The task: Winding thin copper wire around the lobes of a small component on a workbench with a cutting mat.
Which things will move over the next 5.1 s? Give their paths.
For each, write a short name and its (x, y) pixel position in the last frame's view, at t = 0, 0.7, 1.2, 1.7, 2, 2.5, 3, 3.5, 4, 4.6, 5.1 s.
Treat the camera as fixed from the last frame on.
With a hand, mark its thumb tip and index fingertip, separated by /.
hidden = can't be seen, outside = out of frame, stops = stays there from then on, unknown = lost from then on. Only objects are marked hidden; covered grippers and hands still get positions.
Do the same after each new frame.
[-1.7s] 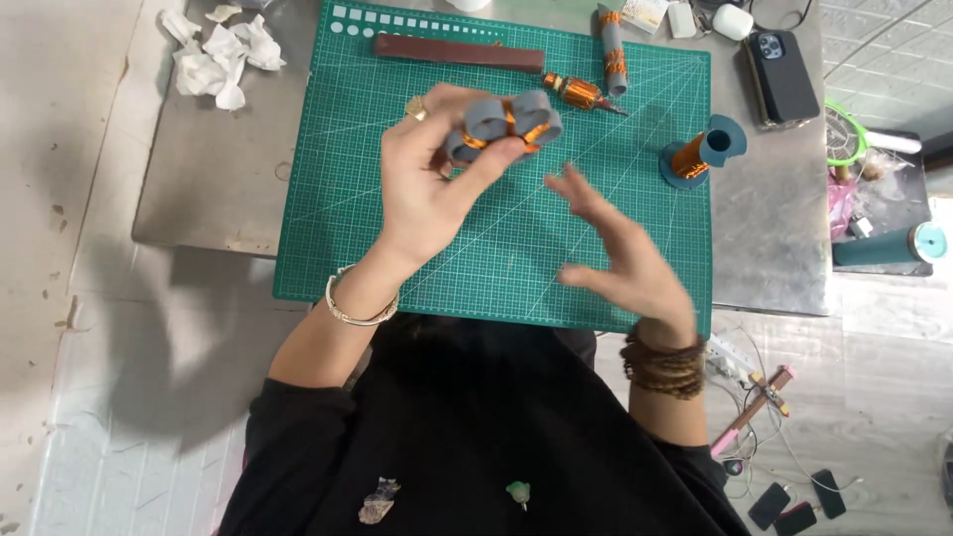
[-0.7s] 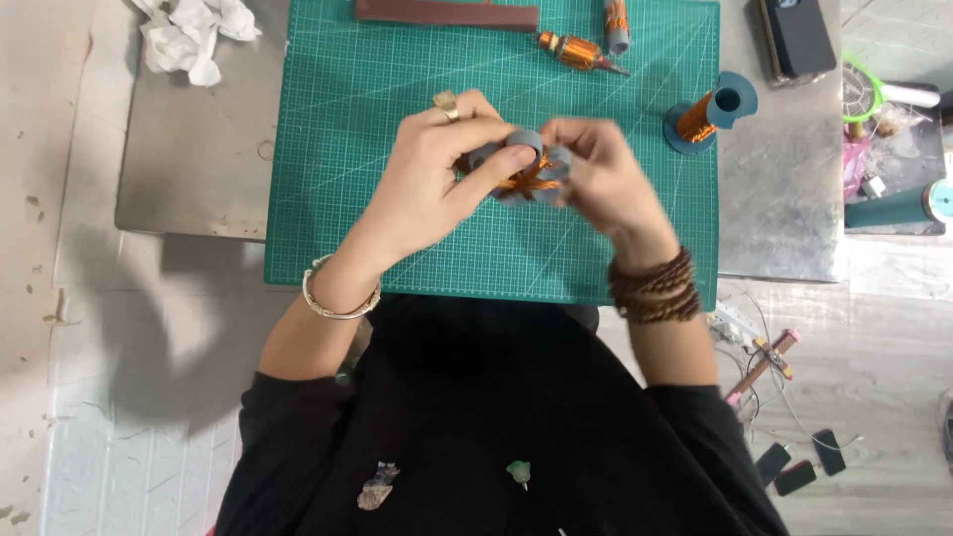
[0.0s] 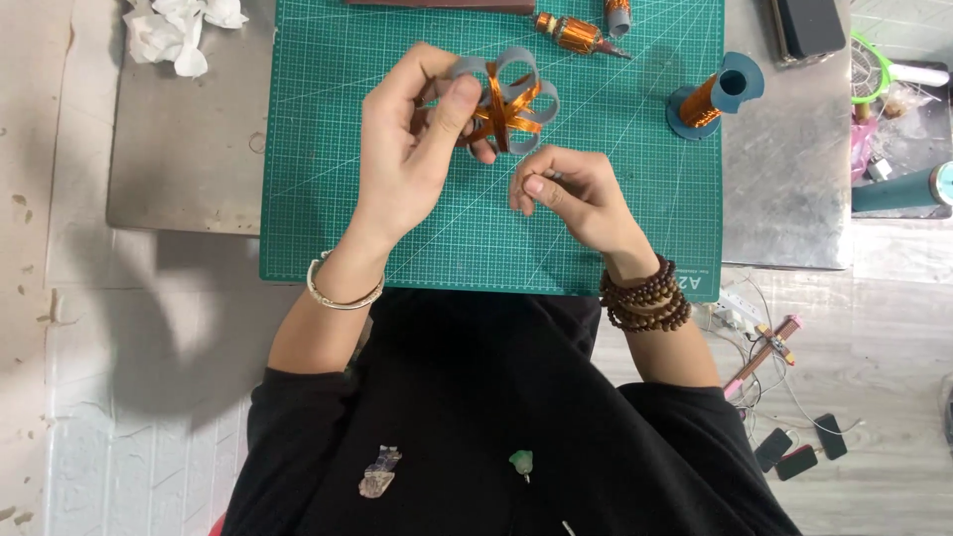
grey six-ring component with copper windings: (503, 106) (492, 188) (484, 97) (509, 176) (494, 100) (499, 116) (496, 114) (503, 103) (508, 175) (488, 157) (485, 130)
thin copper wire strand: (514, 167) (537, 177) (524, 136) (529, 135) (516, 141) (528, 125) (540, 108) (505, 160) (511, 159) stops
left hand: (470, 86)/(474, 95) (521, 176)/(510, 191) (479, 96)/(470, 99) (513, 157)/(500, 172) (495, 102)/(480, 109) (468, 97)/(470, 106) (496, 106)/(482, 127) (469, 87)/(474, 100) (524, 151)/(512, 162) (482, 155)/(494, 159) (486, 129)/(504, 143)
right hand: (527, 182)/(519, 196) (537, 188)/(544, 185) (547, 158)/(535, 176) (530, 114)/(528, 131) (522, 147)/(519, 168) (512, 137)/(490, 136) (556, 95)/(545, 118) (511, 169)/(505, 189) (528, 145)/(531, 170) (520, 158)/(522, 162) (516, 159)/(512, 162)

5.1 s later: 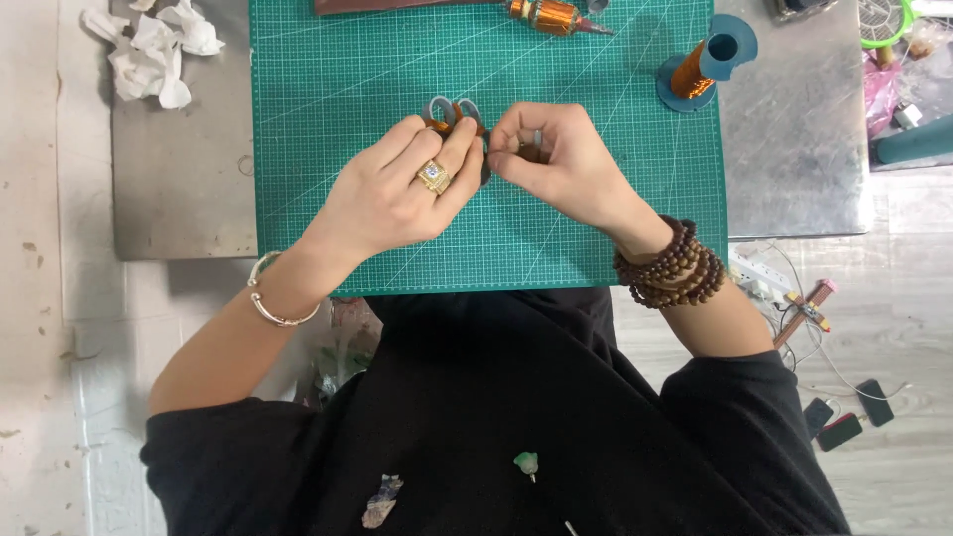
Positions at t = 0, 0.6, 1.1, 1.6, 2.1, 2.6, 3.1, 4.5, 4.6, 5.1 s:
grey six-ring component with copper windings: (453, 134) (439, 115) (395, 96) (358, 83) (369, 96) (416, 119) (432, 114) (464, 125) (466, 128) (448, 82)
thin copper wire strand: (488, 153) (504, 139) (526, 111) (543, 89) (473, 90) (452, 135) (467, 141) (487, 139) (491, 142) (512, 128)
left hand: (452, 133)/(474, 144) (442, 123)/(459, 120) (414, 97)/(408, 112) (363, 77)/(369, 87) (375, 95)/(388, 104) (431, 127)/(432, 131) (435, 136)/(445, 132) (453, 157)/(461, 161) (456, 162)/(469, 159) (449, 82)/(457, 87)
right hand: (494, 158)/(490, 161) (528, 142)/(539, 155) (622, 120)/(632, 131) (713, 92)/(723, 106) (661, 148)/(661, 102) (449, 143)/(453, 144) (464, 137)/(461, 144) (481, 151)/(488, 168) (488, 154)/(490, 168) (533, 155)/(523, 161)

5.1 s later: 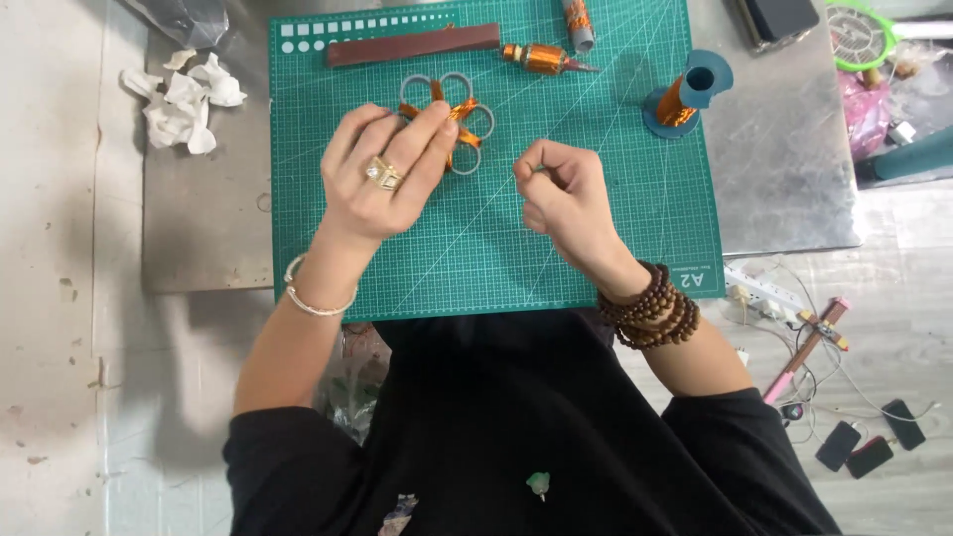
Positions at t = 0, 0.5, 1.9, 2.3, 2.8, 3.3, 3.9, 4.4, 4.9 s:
grey six-ring component with copper windings: (445, 124) (454, 114) (452, 126) (474, 162) (476, 209) (473, 209) (476, 211) (464, 185) (393, 163)
thin copper wire strand: (506, 161) (494, 162) (482, 179) hidden hidden hidden (497, 210) (528, 182) hidden
left hand: (446, 124)/(454, 128) (462, 136)/(449, 83) (436, 132)/(440, 122) (455, 155)/(461, 149) (495, 231)/(480, 228) (480, 228)/(453, 226) (454, 200)/(457, 206) (465, 190)/(445, 175) (400, 156)/(379, 161)
right hand: (527, 184)/(518, 191) (510, 166)/(511, 182) (494, 190)/(497, 210) (498, 199)/(509, 222) (502, 201)/(510, 214) (490, 199)/(496, 203) (520, 198)/(521, 201) (594, 179)/(599, 175) (737, 168)/(745, 175)

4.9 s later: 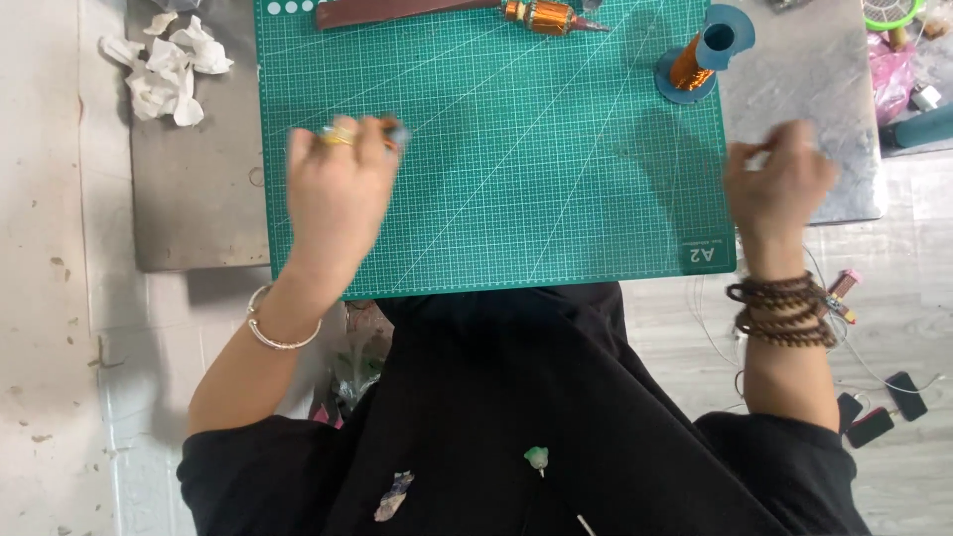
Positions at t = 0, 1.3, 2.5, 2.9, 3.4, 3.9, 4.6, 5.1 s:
grey six-ring component with copper windings: (387, 137) (473, 149) (467, 139) (476, 163) (501, 197) (504, 184) (512, 183) (510, 190)
thin copper wire strand: hidden (495, 193) (482, 185) (504, 178) (531, 170) (540, 183) hidden hidden
left hand: (394, 129)/(372, 135) (462, 158)/(465, 145) (461, 138)/(462, 128) (466, 140)/(480, 133) (510, 202)/(523, 183) (503, 193)/(505, 170) (524, 192)/(507, 171) (520, 195)/(520, 186)
right hand: (754, 138)/(762, 145) (506, 188)/(491, 202) (491, 186)/(484, 205) (490, 190)/(487, 210) (524, 170)/(526, 190) (549, 183)/(545, 198) (568, 199)/(554, 193) (538, 201)/(534, 192)

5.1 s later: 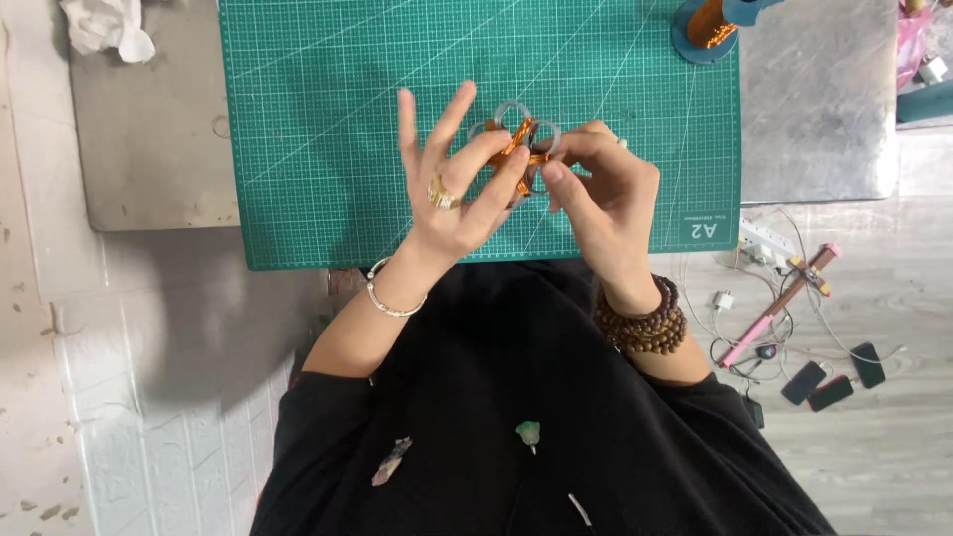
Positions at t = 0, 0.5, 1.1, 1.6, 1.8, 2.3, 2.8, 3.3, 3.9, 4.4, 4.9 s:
grey six-ring component with copper windings: (515, 152) (526, 163) (512, 164) (509, 162) (510, 164) (517, 171) (521, 171) (517, 171) (516, 167) (521, 170) (539, 168)
left hand: (525, 157)/(526, 148) (536, 216)/(522, 138) (526, 186)/(507, 148) (522, 175)/(499, 139) (523, 176)/(499, 145) (528, 178)/(507, 155) (527, 179)/(510, 162) (533, 182)/(500, 156) (527, 180)/(498, 152) (532, 177)/(508, 157) (535, 185)/(529, 162)
right hand: (547, 165)/(542, 155) (554, 139)/(545, 144) (543, 145)/(552, 130) (559, 159)/(552, 163) (566, 163)/(557, 171) (545, 187)/(552, 207) (547, 189)/(551, 203) (539, 179)/(547, 198) (550, 174)/(553, 170) (554, 168)/(552, 166) (562, 170)/(565, 166)

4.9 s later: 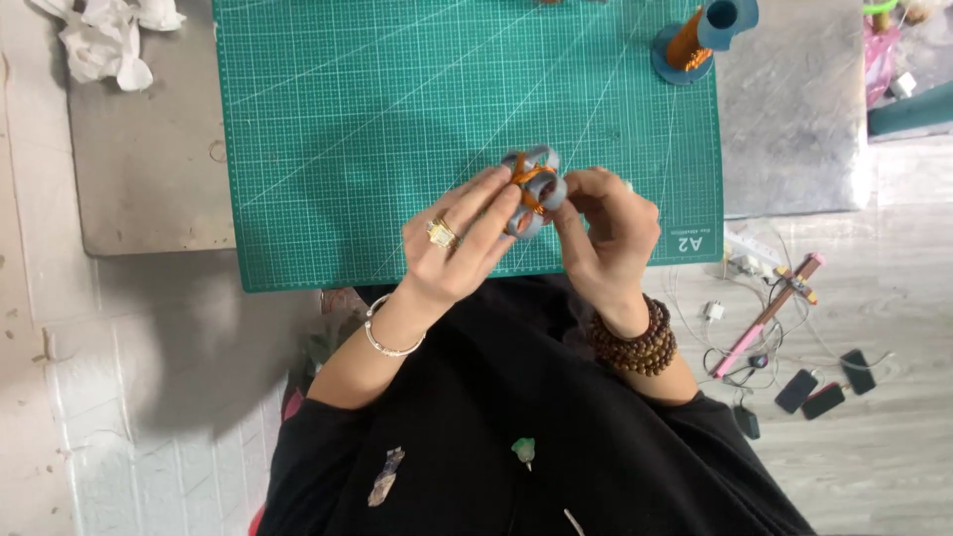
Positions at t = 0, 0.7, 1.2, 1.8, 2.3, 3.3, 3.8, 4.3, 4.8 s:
grey six-ring component with copper windings: (529, 189) (527, 188) (527, 185) (523, 199) (520, 205) (503, 190) (508, 195) (514, 196) (506, 185)
thin copper wire strand: hidden hidden (547, 190) hidden hidden hidden (558, 208) (560, 209) (564, 197)
left hand: (525, 205)/(519, 184) (526, 201)/(515, 176) (532, 198)/(514, 170) (528, 215)/(520, 181) (511, 229)/(539, 217) (510, 209)/(469, 138) (512, 215)/(491, 153) (520, 217)/(499, 155) (513, 205)/(492, 145)
right hand: (551, 191)/(554, 186) (553, 189)/(566, 179) (556, 186)/(556, 191) (599, 168)/(595, 177) (574, 200)/(565, 205) (562, 211)/(572, 189) (582, 210)/(571, 213) (574, 203)/(570, 200) (588, 195)/(585, 197)

